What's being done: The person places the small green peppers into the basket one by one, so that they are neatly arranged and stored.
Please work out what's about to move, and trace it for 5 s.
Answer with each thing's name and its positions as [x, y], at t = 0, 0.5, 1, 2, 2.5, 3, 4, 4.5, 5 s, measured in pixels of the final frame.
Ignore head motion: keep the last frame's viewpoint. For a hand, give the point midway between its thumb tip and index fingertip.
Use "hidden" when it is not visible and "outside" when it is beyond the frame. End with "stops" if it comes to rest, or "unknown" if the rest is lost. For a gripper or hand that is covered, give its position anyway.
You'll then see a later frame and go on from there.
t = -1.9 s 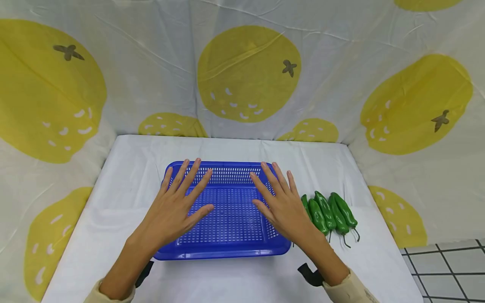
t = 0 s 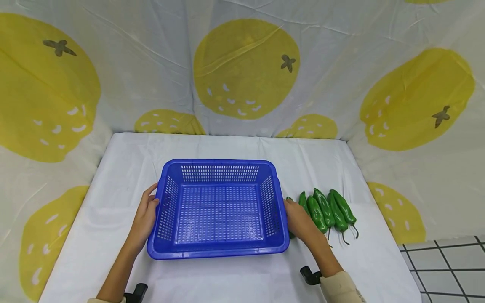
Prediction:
small green pepper: hidden hidden [287, 200] [291, 182] [278, 179] [253, 180] [211, 187] [199, 196] [191, 199]
right hand: [282, 210] [282, 208] [287, 200] [291, 180] [276, 173] [250, 174] [206, 183] [194, 191] [186, 193]

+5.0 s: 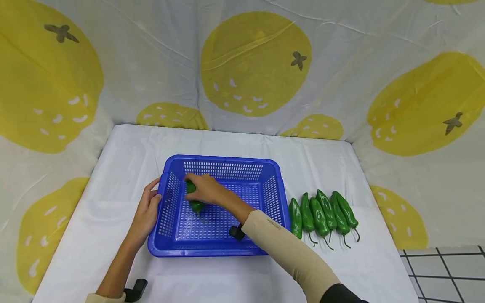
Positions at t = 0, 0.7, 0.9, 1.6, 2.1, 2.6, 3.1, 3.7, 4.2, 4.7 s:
small green pepper: [193, 196] [183, 201] [185, 199] stops
small green pepper: [296, 219] [296, 219] [296, 219] [296, 219] [296, 219] [296, 219] [296, 219] [296, 223] [298, 218] [306, 208]
right hand: [188, 190] [181, 190] [186, 186] [225, 177] [274, 173] [300, 188] [301, 208] [295, 215] [298, 210] [305, 200]

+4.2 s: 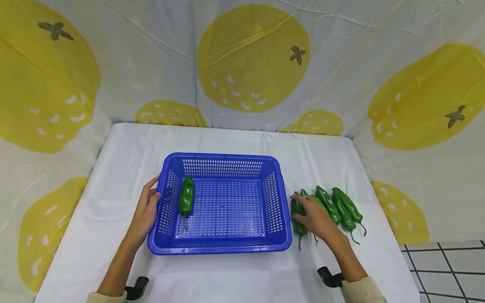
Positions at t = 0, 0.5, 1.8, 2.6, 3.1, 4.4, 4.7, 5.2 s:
small green pepper: [298, 215] [306, 205] [291, 182] [276, 174] [262, 170] [218, 186] [216, 189] [210, 193]
right hand: [298, 207] [306, 196] [292, 172] [276, 165] [260, 161] [213, 180] [210, 181] [205, 186]

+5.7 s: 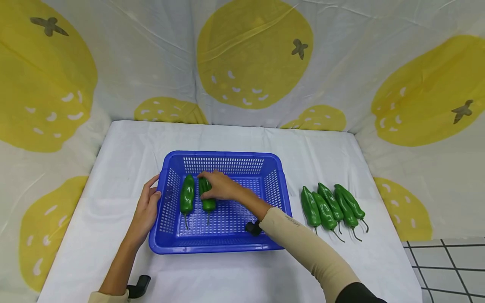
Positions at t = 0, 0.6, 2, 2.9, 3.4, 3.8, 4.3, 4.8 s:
right hand: [203, 188] [198, 189] [251, 164] [308, 185] [314, 197] stops

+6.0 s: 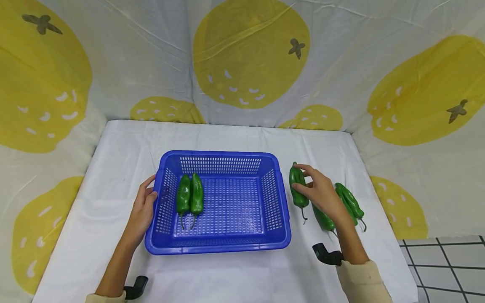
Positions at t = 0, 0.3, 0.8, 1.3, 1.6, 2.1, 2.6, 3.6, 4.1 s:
small green pepper: [299, 186] [292, 182] [281, 178] [260, 179] [249, 180] [236, 186] [223, 188] [208, 195] [208, 196]
right hand: [299, 176] [292, 172] [280, 169] [258, 169] [245, 171] [231, 178] [218, 181] [204, 188] [206, 182]

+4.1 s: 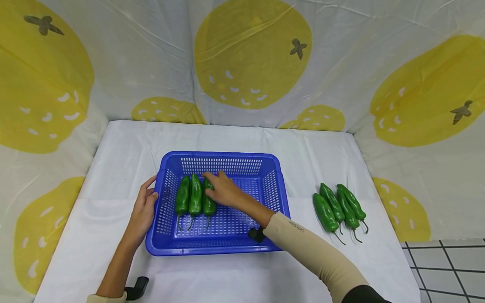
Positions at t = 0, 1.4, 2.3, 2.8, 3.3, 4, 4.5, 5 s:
small green pepper: [325, 213] [325, 213] [324, 213] [323, 214] [322, 215] [321, 208] [317, 200] [311, 190]
right hand: [207, 183] [299, 172] [328, 204] [325, 208] [323, 208] [322, 199] [318, 192] [311, 181]

